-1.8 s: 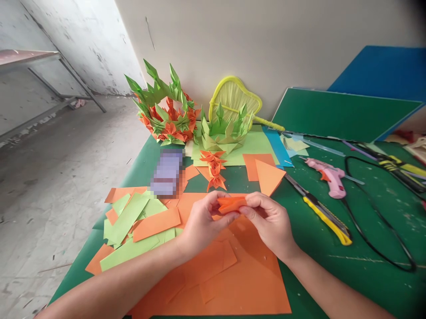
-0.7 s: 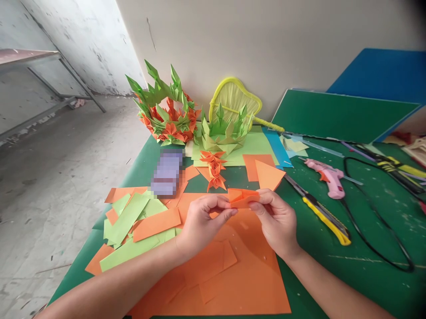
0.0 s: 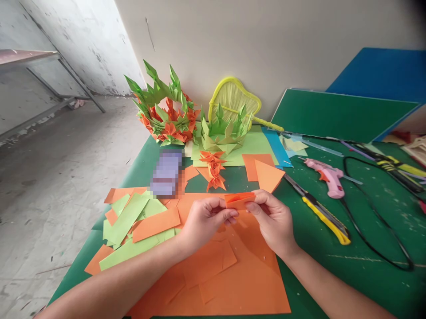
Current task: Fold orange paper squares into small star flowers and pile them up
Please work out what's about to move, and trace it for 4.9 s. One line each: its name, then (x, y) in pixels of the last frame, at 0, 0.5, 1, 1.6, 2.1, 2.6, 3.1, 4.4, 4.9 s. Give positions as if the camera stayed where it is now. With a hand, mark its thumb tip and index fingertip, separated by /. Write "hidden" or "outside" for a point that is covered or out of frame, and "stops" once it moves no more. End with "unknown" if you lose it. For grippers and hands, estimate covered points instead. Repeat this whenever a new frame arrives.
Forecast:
left hand: (236, 210)/(234, 215) (230, 205)/(222, 213) (235, 211)/(235, 209) (228, 204)/(222, 209) (227, 205)/(226, 199) (224, 203)/(229, 205) (229, 213)/(228, 216) (226, 205)/(226, 211) (226, 206)/(227, 212)
right hand: (247, 202)/(254, 211) (241, 204)/(244, 209) (237, 207)/(236, 212) (242, 204)/(246, 199) (246, 202)/(251, 198) (249, 202)/(249, 206) (242, 215)/(239, 219) (241, 205)/(240, 209) (241, 209)/(238, 212)

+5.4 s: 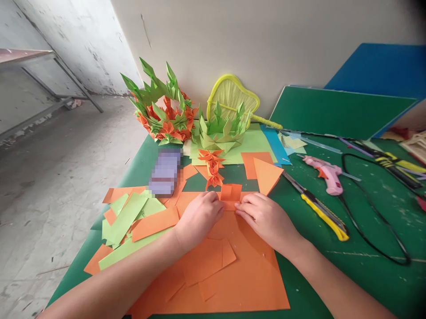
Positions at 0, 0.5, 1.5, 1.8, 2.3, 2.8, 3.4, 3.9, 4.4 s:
folded orange paper piece: (230, 197) (231, 197) (232, 198) (233, 198) (237, 202) (237, 208) (233, 209) (237, 206) (236, 204)
left hand: (223, 205)/(220, 216) (221, 203)/(221, 211) (217, 212)/(228, 217) (224, 213)/(231, 218) (229, 221)/(237, 225) (227, 220)/(237, 225) (230, 220)/(238, 224) (229, 222)/(237, 225) (226, 219)/(238, 222)
right hand: (240, 207)/(238, 213) (240, 208)/(239, 215) (248, 211)/(252, 222) (246, 200)/(241, 186) (241, 197)/(240, 194) (242, 199)/(238, 204) (238, 211)/(235, 212) (242, 200)/(240, 200) (241, 196)/(242, 199)

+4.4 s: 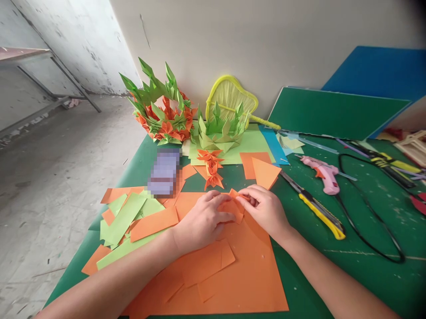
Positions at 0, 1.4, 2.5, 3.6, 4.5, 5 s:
left hand: (225, 219)/(237, 222) (229, 221)/(236, 224) (220, 234)/(236, 219) (221, 230)/(238, 220) (226, 213)/(231, 207) (234, 215)/(222, 214)
right hand: (239, 196)/(240, 199) (243, 213)/(237, 211) (248, 205)/(229, 202) (243, 203)/(232, 206) (241, 204)/(234, 195) (250, 194)/(246, 185)

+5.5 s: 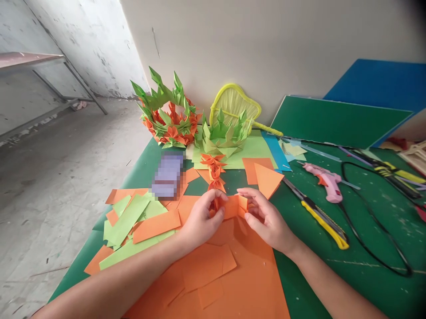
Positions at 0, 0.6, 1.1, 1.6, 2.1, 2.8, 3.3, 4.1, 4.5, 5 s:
folded orange paper piece: (233, 206) (235, 209) (233, 211) (234, 214) (234, 214) (234, 215) (233, 216) (234, 215) (233, 216) (227, 204)
left hand: (221, 208)/(225, 203) (225, 208)/(227, 202) (225, 210)/(227, 202) (228, 215)/(229, 204) (230, 215)/(230, 206) (229, 215)/(228, 206) (228, 214)/(228, 206) (229, 216)/(225, 203) (227, 218)/(225, 206) (223, 202)/(214, 194)
right hand: (247, 213)/(239, 194) (245, 210)/(237, 201) (242, 212)/(238, 209) (240, 208)/(239, 209) (238, 208)/(239, 208) (238, 209)/(238, 209) (237, 210)/(238, 209) (239, 213)/(242, 203) (239, 214)/(244, 201) (241, 212)/(233, 202)

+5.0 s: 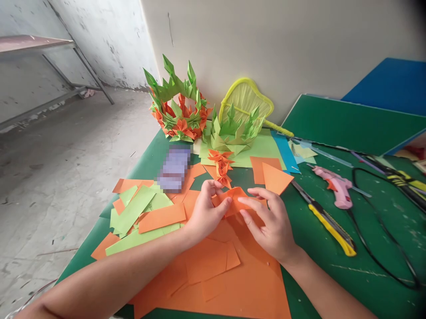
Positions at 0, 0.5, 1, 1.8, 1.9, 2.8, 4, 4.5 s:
folded orange paper piece: (234, 201) (235, 200) (233, 200) (234, 203) (234, 203) (233, 203) (234, 206) (236, 213)
left hand: (229, 198)/(221, 190) (231, 198)/(222, 190) (232, 197)/(222, 190) (236, 200)/(223, 191) (235, 200)/(223, 191) (237, 204)/(224, 190) (239, 205)/(226, 190) (239, 201)/(237, 203)
right hand: (248, 210)/(241, 199) (251, 208)/(244, 209) (249, 210)/(240, 214) (250, 208)/(240, 210) (249, 209)/(239, 211) (245, 210)/(239, 211) (244, 208)/(242, 212) (243, 211)/(251, 217)

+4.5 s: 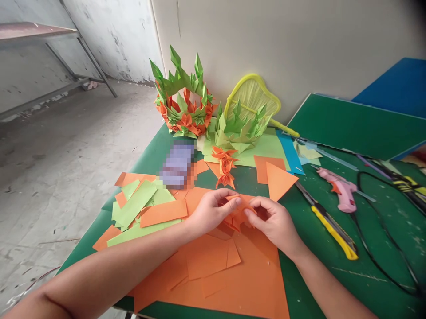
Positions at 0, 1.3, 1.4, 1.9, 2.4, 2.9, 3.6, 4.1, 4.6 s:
folded orange paper piece: (238, 212) (246, 218) (245, 218) (251, 212) (261, 214) (246, 221) (243, 206) (243, 204) (246, 209)
left hand: (242, 199)/(240, 201) (243, 203)/(241, 201) (243, 203)/(240, 206) (244, 205)/(249, 201) (247, 218)/(258, 204) (249, 216)/(247, 213) (238, 200)/(243, 195) (240, 198)/(238, 195) (240, 204)/(245, 203)
right hand: (246, 210)/(253, 216) (254, 203)/(251, 207) (253, 204)/(251, 206) (261, 197)/(257, 200) (263, 195)/(255, 194) (253, 202)/(247, 195) (246, 217)/(248, 205) (250, 210)/(246, 207) (251, 202)/(251, 204)

